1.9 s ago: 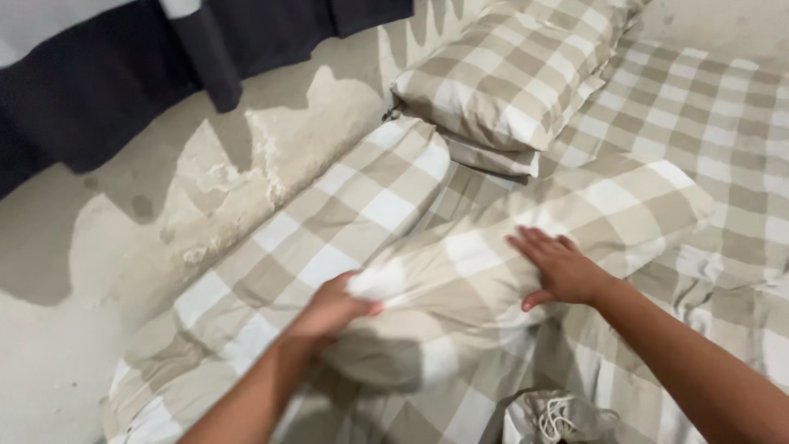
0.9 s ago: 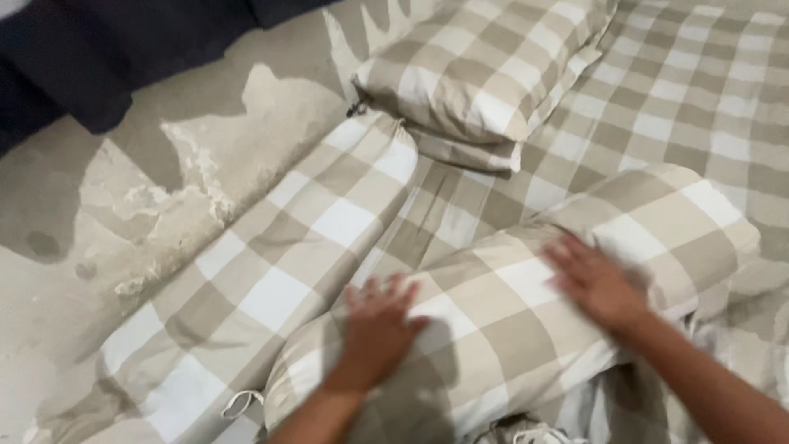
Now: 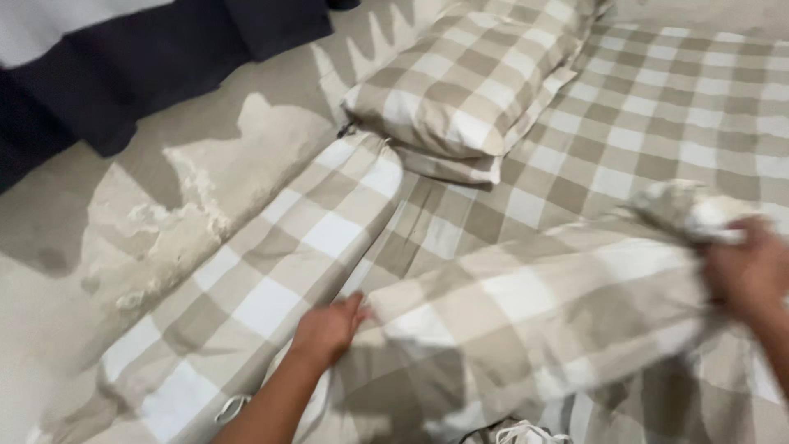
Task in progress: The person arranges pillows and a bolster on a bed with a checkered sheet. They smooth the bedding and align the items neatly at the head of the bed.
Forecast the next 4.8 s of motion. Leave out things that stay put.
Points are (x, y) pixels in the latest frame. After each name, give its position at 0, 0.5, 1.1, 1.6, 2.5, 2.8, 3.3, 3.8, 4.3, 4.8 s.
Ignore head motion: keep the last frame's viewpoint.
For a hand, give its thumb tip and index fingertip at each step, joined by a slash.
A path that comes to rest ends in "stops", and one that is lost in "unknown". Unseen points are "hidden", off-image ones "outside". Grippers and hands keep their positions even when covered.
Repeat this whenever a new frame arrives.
beige checkered bolster: (524, 314) (535, 327) (533, 327) (524, 303) (546, 366) (548, 362) (554, 357) (503, 353) (235, 247) (228, 259)
left hand: (366, 312)/(356, 298) (442, 366)/(438, 322) (404, 416)/(444, 376) (404, 343)/(413, 309) (454, 380)/(455, 330) (370, 335)/(361, 299) (316, 358)/(294, 355) (282, 352)/(282, 330) outside (5, 443)/outside
right hand: (699, 246)/(724, 234) (559, 308)/(557, 266) (633, 322)/(591, 291) (632, 292)/(612, 276) (545, 355)/(530, 307) (603, 342)/(596, 294) (741, 344)/outside (695, 268)/(706, 266) (427, 100)/(447, 72) (350, 165)/(353, 168)

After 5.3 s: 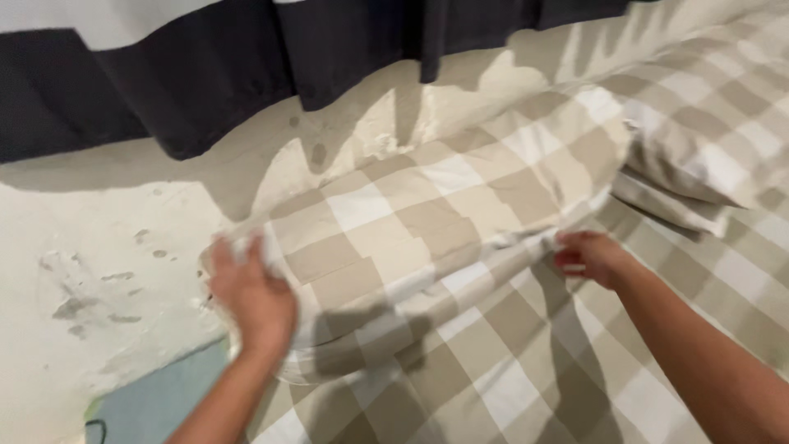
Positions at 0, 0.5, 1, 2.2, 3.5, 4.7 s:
beige checkered bolster: (432, 216) (426, 234) stops
beige checkered bolster with loose cover: hidden outside outside (741, 389) (751, 383) (689, 416)
left hand: (275, 276)/(257, 235) outside outside (660, 313)/(644, 248) (546, 310)/(569, 285) (501, 335)/(504, 312)
right hand: (561, 234)/(558, 239) outside (592, 389)/(595, 375) outside outside (731, 392)/(744, 355)

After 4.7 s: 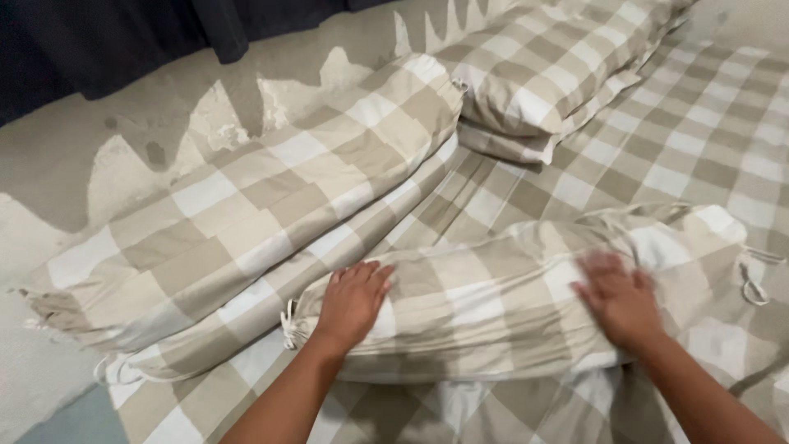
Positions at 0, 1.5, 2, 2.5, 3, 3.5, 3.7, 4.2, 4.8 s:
beige checkered bolster with loose cover: (518, 302) (230, 139) (240, 161) (227, 182) stops
beige checkered bed sheet: (660, 173) (660, 173) (660, 173) (582, 295) (681, 350) (722, 346) (700, 358) (726, 374) outside
left hand: (385, 289)/(386, 269) (70, 208)/(8, 186) (215, 212)/(222, 195) (416, 364)/(411, 330) (496, 407)/(511, 344) (548, 443)/(569, 369) outside/(591, 426) outside outside
right hand: (583, 286)/(590, 255) (344, 139)/(376, 106) (357, 183)/(364, 151) (489, 350)/(503, 319) (606, 437)/(632, 402) outside/(695, 422) outside outside outside

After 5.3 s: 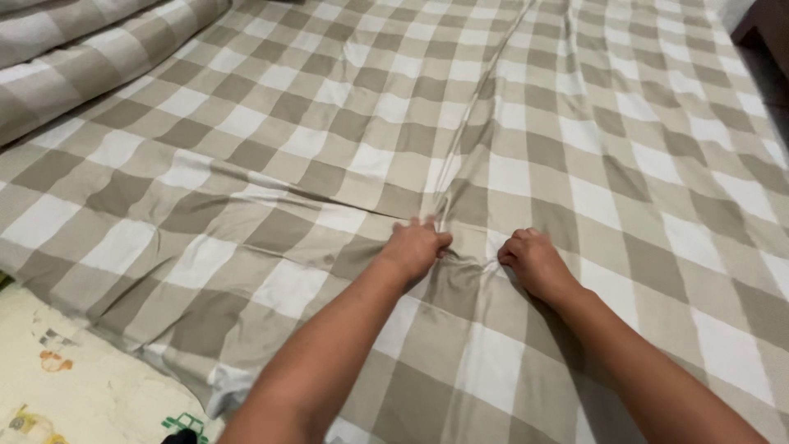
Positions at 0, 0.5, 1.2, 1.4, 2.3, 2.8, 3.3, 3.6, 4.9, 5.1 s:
beige checkered bed sheet: (432, 142) (447, 148) (460, 145) (459, 143) (478, 152) (496, 159) (485, 149) (489, 156) (441, 181) (454, 182)
left hand: (441, 252)/(444, 253) (481, 319)/(474, 265) (462, 304)/(462, 267) (458, 299)/(462, 265) (526, 325)/(516, 291) (566, 331)/(554, 325) (607, 362)/(603, 341) (600, 368)/(593, 354) (473, 433)/(470, 411) (556, 419)/(553, 391)
right hand: (506, 260)/(505, 257) (503, 288)/(504, 284) (508, 280)/(513, 277) (512, 279)/(513, 274) (573, 327)/(563, 283) (624, 332)/(628, 333) (654, 307)/(660, 312) (695, 329)/(698, 332) (614, 434)/(614, 423) (720, 413)/(738, 411)

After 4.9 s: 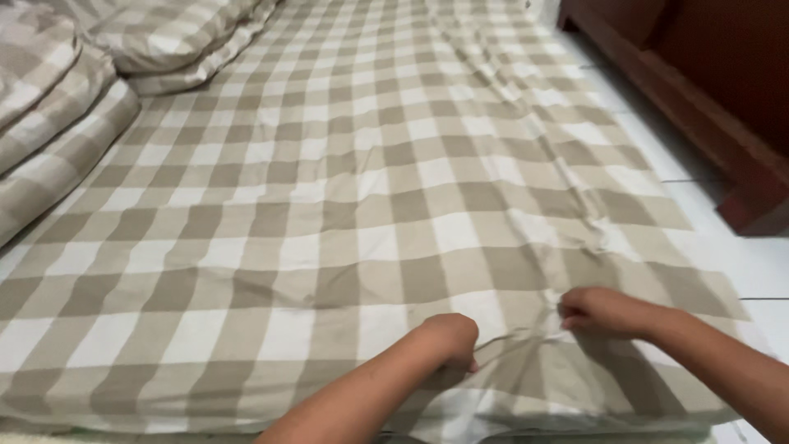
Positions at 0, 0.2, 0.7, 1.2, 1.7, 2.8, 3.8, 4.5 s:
beige checkered bed sheet: (364, 179) (374, 178) (423, 181) (434, 185) (479, 175) (483, 172) (510, 185) (455, 181)
left hand: (463, 373)/(455, 358) (519, 332)/(511, 313) (643, 270)/(621, 239) (611, 229)/(611, 230) (692, 206)/(691, 191) (699, 230)/(696, 228) (667, 290)/(645, 262) (536, 367)/(515, 346)
right hand: (564, 326)/(563, 319) (631, 280)/(642, 274) (678, 237)/(693, 226) (701, 218)/(697, 220) (679, 205)/(678, 208) (664, 262)/(659, 274) (719, 261)/(724, 282) (593, 355)/(585, 322)

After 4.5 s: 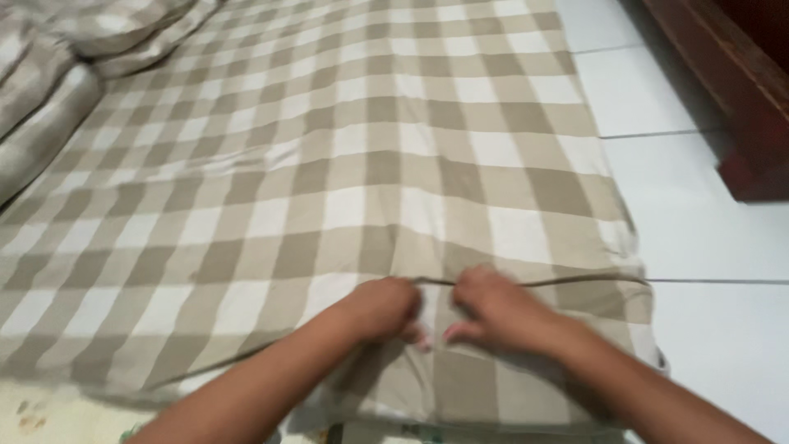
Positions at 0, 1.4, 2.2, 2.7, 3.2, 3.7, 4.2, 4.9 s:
beige checkered bed sheet: (333, 154) (207, 183) (196, 201) (191, 202) (214, 190) (222, 183) (197, 193) (185, 168)
left hand: (412, 344)/(401, 321) (186, 366)/(193, 362) (180, 376)/(191, 368) (255, 378)/(265, 363) (247, 406)/(255, 398) (258, 421)/(273, 411) (216, 364)/(215, 351) (70, 301)/(74, 289)
right hand: (454, 339)/(459, 305) (231, 387)/(244, 368) (260, 415)/(252, 389) (311, 389)/(294, 373) (300, 422)/(294, 393) (321, 429)/(313, 426) (298, 359)/(299, 342) (256, 312)/(266, 301)

